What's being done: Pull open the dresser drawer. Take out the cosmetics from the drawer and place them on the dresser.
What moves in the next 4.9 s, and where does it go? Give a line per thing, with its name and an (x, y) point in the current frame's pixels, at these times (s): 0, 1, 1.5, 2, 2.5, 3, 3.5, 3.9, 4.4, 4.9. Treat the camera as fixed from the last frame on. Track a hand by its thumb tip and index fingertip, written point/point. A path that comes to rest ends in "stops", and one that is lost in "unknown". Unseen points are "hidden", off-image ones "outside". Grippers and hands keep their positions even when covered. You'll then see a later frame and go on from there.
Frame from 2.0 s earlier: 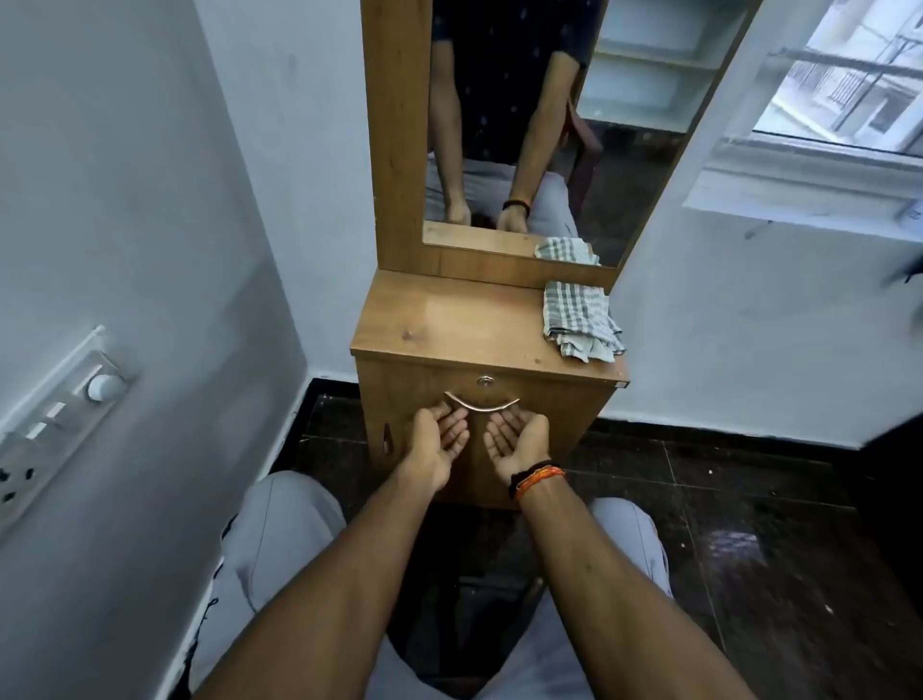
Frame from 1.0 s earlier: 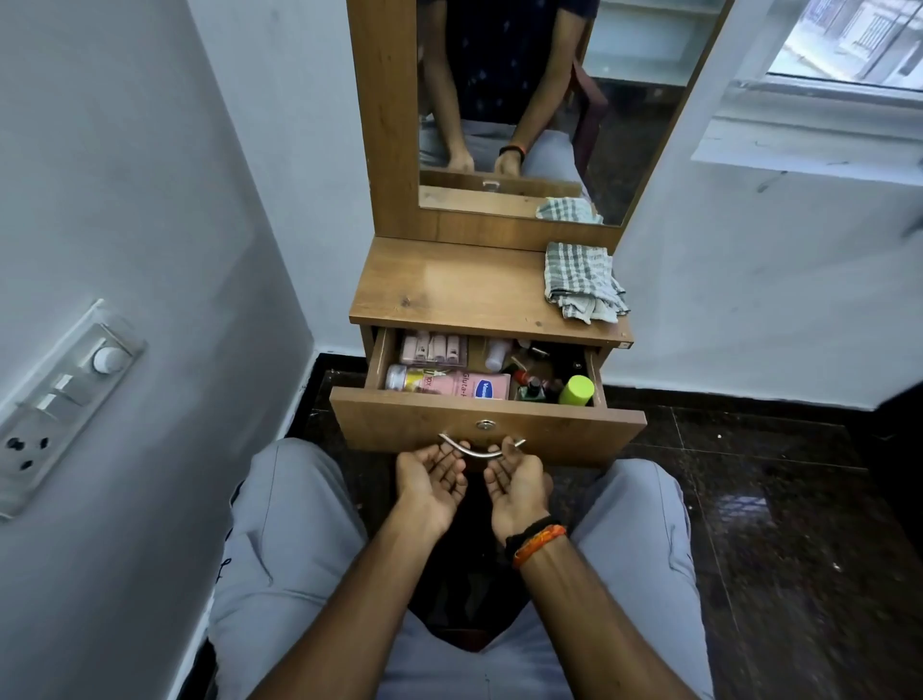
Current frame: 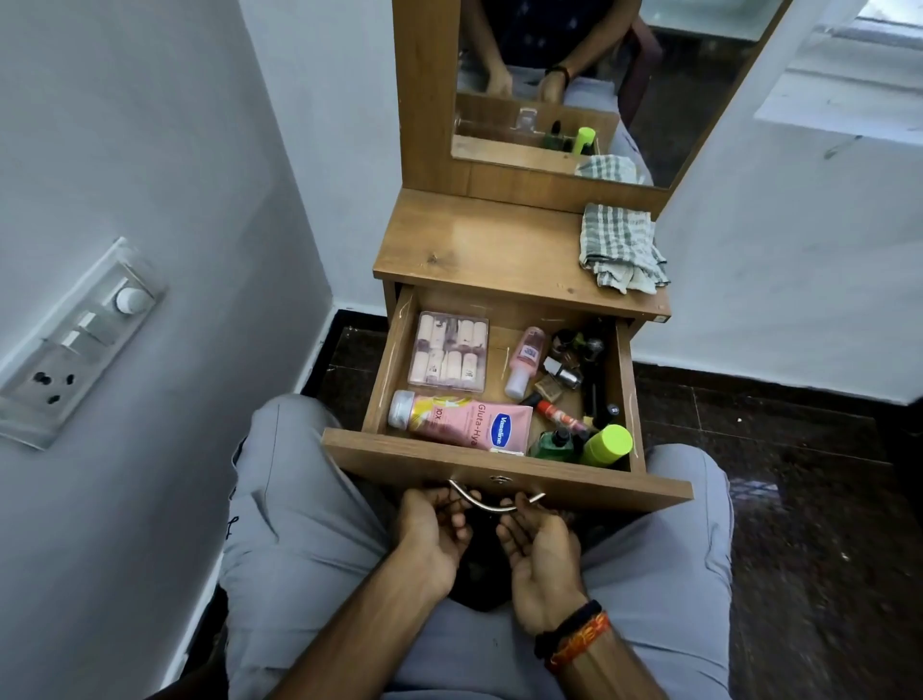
clear box of pink lipsticks: (450, 352) (450, 352) (455, 340) (461, 341) (471, 339) (469, 340) (452, 232) (426, 200) (422, 192) (426, 209)
left hand: (449, 502)/(464, 492) (429, 341)/(438, 332) (443, 336)/(458, 338) (456, 318)/(465, 336) (446, 335)/(452, 329) (417, 356)/(423, 339) (417, 252)/(424, 247) (404, 201)/(405, 218) (407, 201)/(400, 214) (420, 231)/(384, 203)
right hand: (514, 504)/(515, 492) (498, 348)/(486, 338) (480, 345)/(479, 355) (479, 340)/(483, 353) (501, 336)/(500, 351) (505, 352)/(506, 359) (491, 248)/(489, 271) (461, 222)/(468, 248) (451, 223)/(457, 236) (475, 222)/(475, 222)

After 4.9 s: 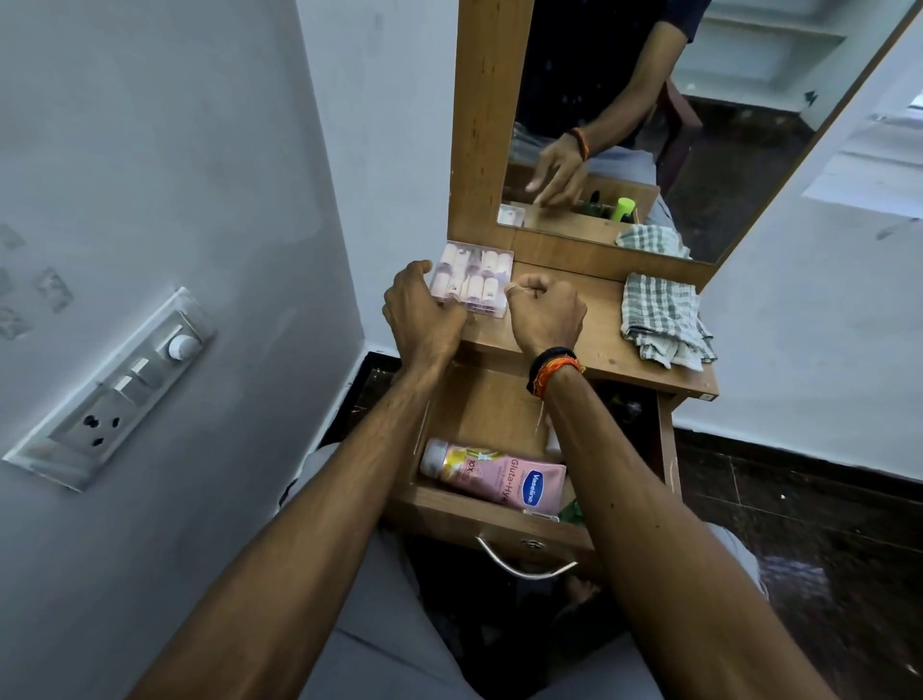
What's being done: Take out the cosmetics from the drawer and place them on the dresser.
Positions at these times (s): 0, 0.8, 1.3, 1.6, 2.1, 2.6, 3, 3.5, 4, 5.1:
pink Vaseline tube: (495, 476) (495, 482) (506, 461) (519, 371) (458, 255) (459, 259) (452, 257) stops
left hand: (463, 295)/(429, 266) (509, 480)/(510, 453) (517, 452)/(514, 434) (523, 368)/(510, 350) (458, 251)/(443, 232) (448, 276)/(437, 251) (433, 305)/(427, 279) (440, 311)/(427, 282) (410, 322)/(401, 296) (524, 411)/(544, 415)
right hand: (517, 289)/(517, 289) (540, 430)/(537, 422) (587, 394)/(589, 385) (598, 390)/(601, 382) (483, 328)/(496, 309) (454, 316)/(468, 298) (450, 314)/(464, 298) (450, 314)/(459, 302) (486, 321)/(490, 304) (556, 408)/(575, 419)

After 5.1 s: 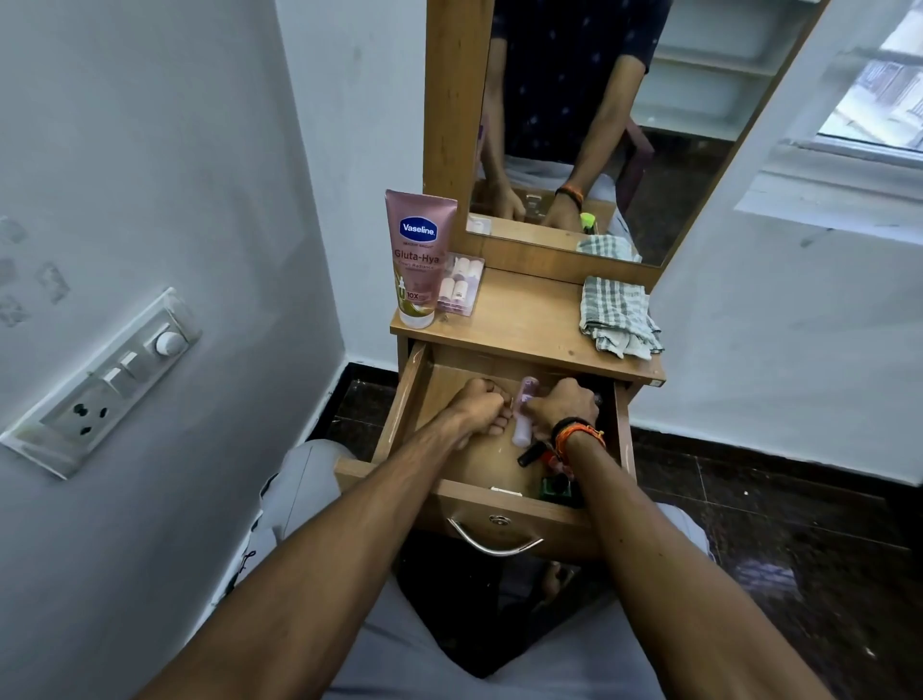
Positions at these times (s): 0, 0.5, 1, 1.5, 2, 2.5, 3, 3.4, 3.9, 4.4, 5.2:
small pink bottle with white cap: (525, 408) (515, 404) (510, 382) (502, 354) (488, 297) (465, 292) (459, 289) stops
left hand: (494, 402)/(512, 405) (474, 400)/(494, 386) (490, 396)/(499, 369) (489, 397)/(491, 367) (442, 349)/(444, 334) (440, 357)/(443, 319) (447, 359)/(441, 317) (446, 361)/(443, 325) (501, 390)/(507, 382) (561, 493)/(570, 465) (548, 495)/(550, 482)
right hand: (523, 397)/(541, 408) (508, 409)/(533, 410) (515, 366)/(526, 383) (500, 378)/(507, 366) (480, 326)/(486, 311) (461, 317)/(469, 300) (456, 319)/(463, 300) (468, 318)/(479, 295) (561, 374)/(563, 376) (587, 475)/(610, 470) (599, 494)/(613, 476)

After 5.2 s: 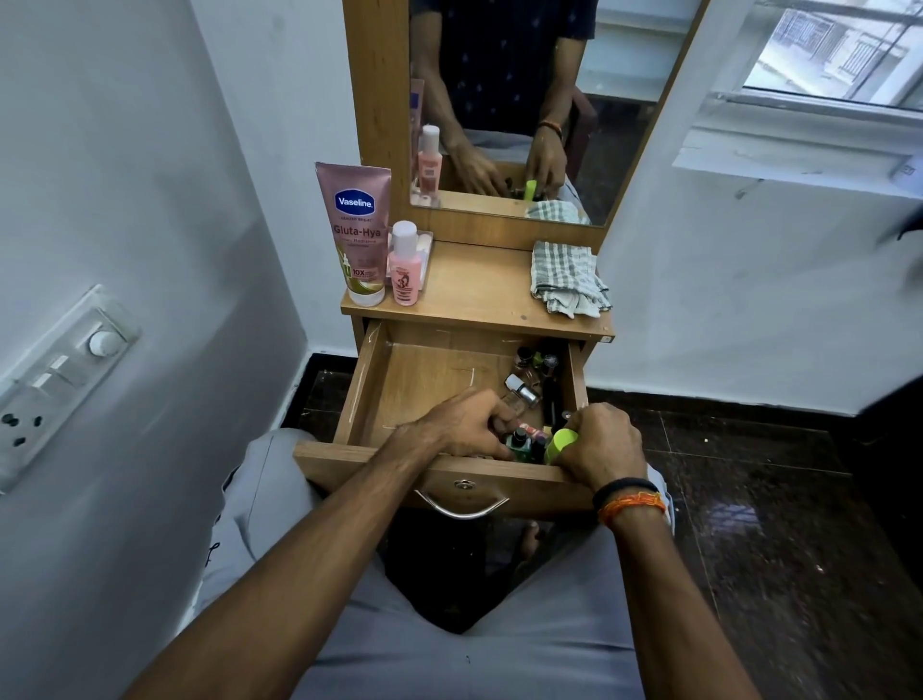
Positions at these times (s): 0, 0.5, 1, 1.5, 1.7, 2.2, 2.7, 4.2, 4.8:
green glass bottle with black cap: (518, 445) (504, 431) (495, 341) (483, 288) (484, 277) (483, 260) (473, 245) (473, 227) (473, 228)
neon yellow-green bottle: (561, 445) (565, 436) (551, 333) (517, 268) (511, 267) (509, 255) (502, 241) (503, 230) (503, 230)
left hand: (511, 455)/(512, 442) (510, 433)/(507, 421) (500, 342)/(489, 329) (490, 286)/(482, 273) (490, 279)/(482, 261) (482, 276)/(476, 247) (467, 258)/(464, 238) (469, 245)/(459, 236) (518, 314)/(516, 309)
right hand: (559, 448)/(571, 431) (543, 444)/(575, 432) (537, 336)/(559, 318) (505, 273)/(530, 233) (500, 272)/(524, 240) (499, 272)/(519, 250) (493, 258)/(511, 243) (494, 250)/(509, 241) (552, 300)/(558, 290)

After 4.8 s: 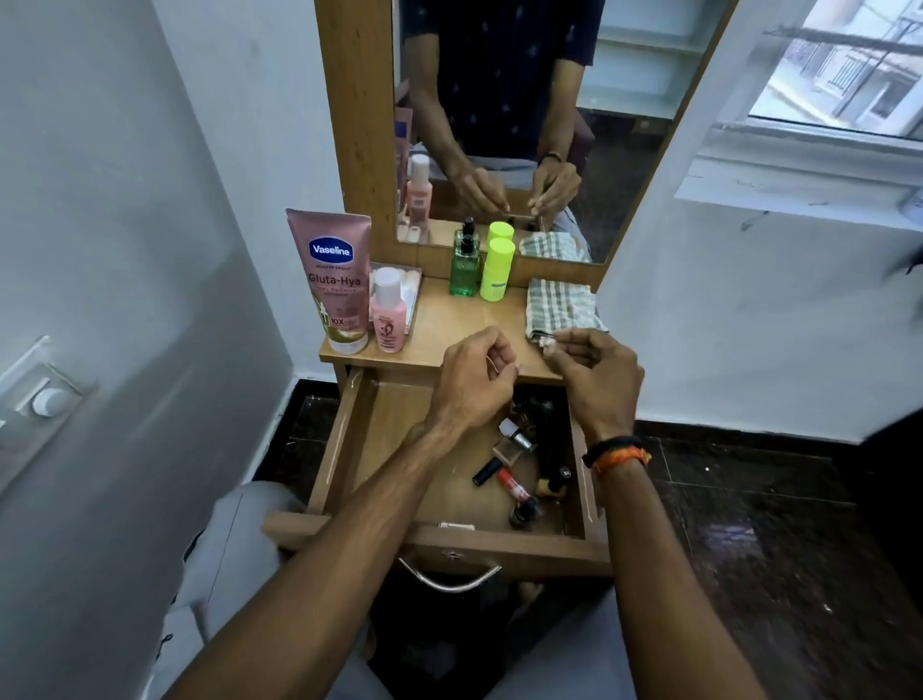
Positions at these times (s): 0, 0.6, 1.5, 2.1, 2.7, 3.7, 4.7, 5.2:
small dark nail polish with white label: (524, 512) (524, 512) (531, 510) (505, 446) (487, 373) (467, 303) (463, 293) (463, 289)
yellow nail polish with black cap: (552, 485) (552, 485) (550, 487) (554, 458) (546, 377) (494, 294) (493, 286) (493, 284)
left hand: (512, 365)/(509, 361) (511, 509)/(527, 488) (523, 519)/(522, 502) (512, 466)/(504, 456) (494, 396)/(491, 379) (471, 311)/(461, 289) (464, 306)/(457, 290) (458, 309)/(453, 290)
right hand: (549, 351)/(555, 340) (554, 490)/(556, 458) (545, 491)/(549, 471) (543, 477)/(549, 445) (530, 393)/(548, 353) (495, 317)/(502, 294) (497, 305)/(502, 291) (501, 305)/(504, 289)

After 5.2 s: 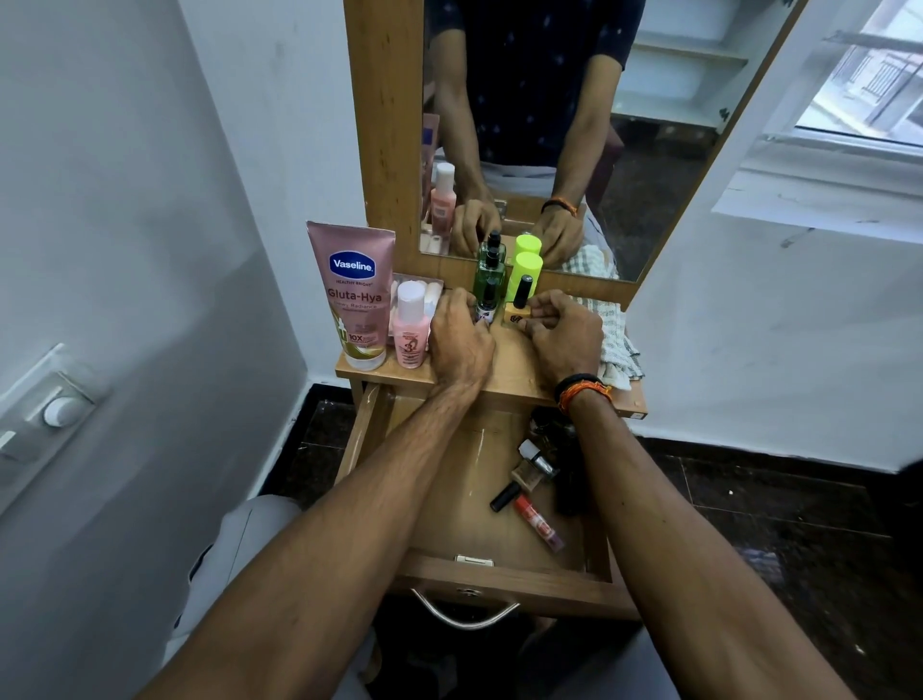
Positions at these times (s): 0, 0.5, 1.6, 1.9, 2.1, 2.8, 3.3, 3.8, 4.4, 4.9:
beige nail polish with black cap: (516, 485) (516, 485) (520, 479) (508, 469) (509, 467) (509, 416) (503, 357) (499, 332) (492, 322) (489, 320)
pink lip balm with red cap: (538, 522) (538, 522) (532, 515) (539, 495) (541, 489) (572, 430) (560, 378) (537, 338) (523, 322) (524, 317)
left hand: (480, 324)/(476, 305) (512, 380)/(515, 376) (505, 494)/(499, 476) (504, 478)/(503, 467) (509, 472)/(512, 458) (502, 421)/(515, 409) (500, 352)/(505, 346) (497, 325)/(503, 320) (493, 327)/(492, 312) (510, 336)/(475, 317)
right hand: (526, 322)/(530, 305) (574, 349)/(582, 341) (524, 509)/(548, 502) (540, 511)/(557, 513) (544, 502)/(553, 503) (572, 446)/(562, 443) (569, 391)/(565, 386) (530, 341)/(543, 315) (515, 337)/(526, 327) (514, 335)/(526, 320)

